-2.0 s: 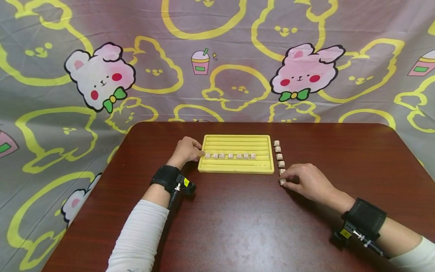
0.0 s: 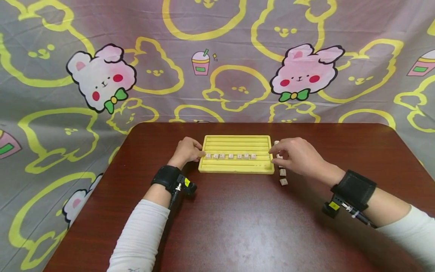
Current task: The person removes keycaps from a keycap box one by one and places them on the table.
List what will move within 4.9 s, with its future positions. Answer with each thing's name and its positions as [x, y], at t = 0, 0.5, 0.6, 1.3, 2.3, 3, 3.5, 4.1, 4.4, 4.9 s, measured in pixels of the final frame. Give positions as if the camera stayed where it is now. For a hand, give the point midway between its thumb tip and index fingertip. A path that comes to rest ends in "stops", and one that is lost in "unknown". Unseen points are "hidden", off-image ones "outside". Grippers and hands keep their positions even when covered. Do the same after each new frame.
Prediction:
small beige keycap: [254, 156] [254, 156] [254, 156] [254, 156] [252, 154] [253, 154] [253, 154] [261, 152] [263, 153] [271, 155]
right hand: [259, 158] [243, 154] [243, 154] [240, 153] [239, 155] [240, 156] [240, 155] [246, 154] [249, 154] [257, 157]

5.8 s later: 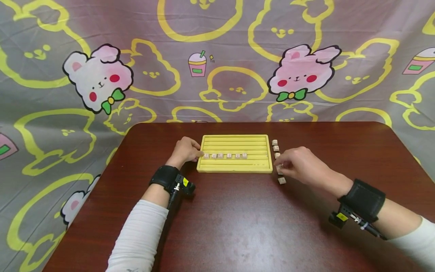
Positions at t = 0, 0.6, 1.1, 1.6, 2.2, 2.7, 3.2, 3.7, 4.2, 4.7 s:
small beige keycap: [279, 168] [279, 179] [281, 186] stops
right hand: [264, 169] [266, 179] [267, 185] [268, 187] [268, 188] [268, 187] [268, 187] [269, 187] [270, 183] [268, 168]

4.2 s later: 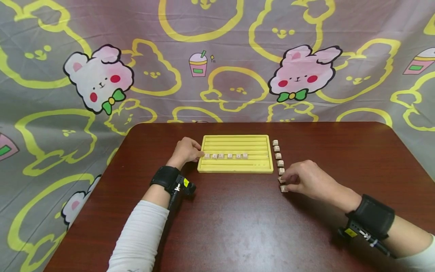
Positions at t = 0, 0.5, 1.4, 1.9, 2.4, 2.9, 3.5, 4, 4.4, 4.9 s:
small beige keycap: [245, 156] [245, 156] [245, 156] [245, 156] [245, 156] [244, 156] [245, 156] [245, 155] [248, 156] [255, 158]
right hand: [271, 183] [268, 168] [245, 157] [236, 154] [231, 155] [232, 157] [232, 157] [233, 156] [235, 156] [242, 159]

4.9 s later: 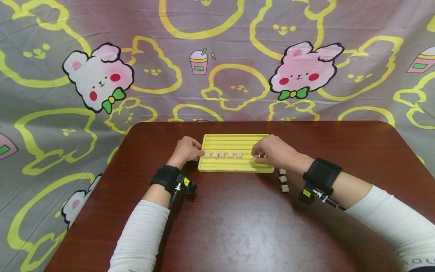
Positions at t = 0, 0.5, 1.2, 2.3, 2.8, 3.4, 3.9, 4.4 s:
small beige keycap: [256, 157] [265, 162] [274, 173] [282, 188] [287, 196] stops
right hand: [243, 158] [254, 161] [261, 173] [268, 187] [272, 194] [272, 196] stops

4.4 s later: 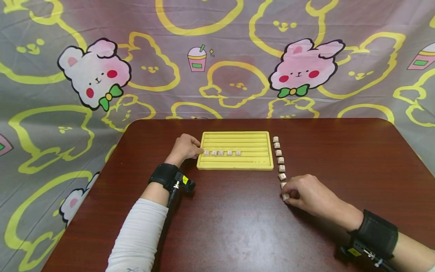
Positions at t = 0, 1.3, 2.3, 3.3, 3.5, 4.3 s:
right hand: [272, 196] [274, 193] [256, 169] [229, 153] [227, 151] [230, 153]

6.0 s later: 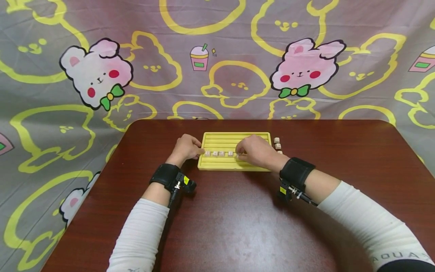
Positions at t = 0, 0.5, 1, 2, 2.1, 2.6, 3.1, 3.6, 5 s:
small beige keycap: [239, 155] [244, 159] [255, 169] [274, 181] [275, 183] [281, 192] [286, 199] [289, 205] [290, 210]
right hand: [227, 156] [232, 160] [243, 169] [261, 182] [262, 183] [268, 190] [272, 195] [275, 203] [276, 208]

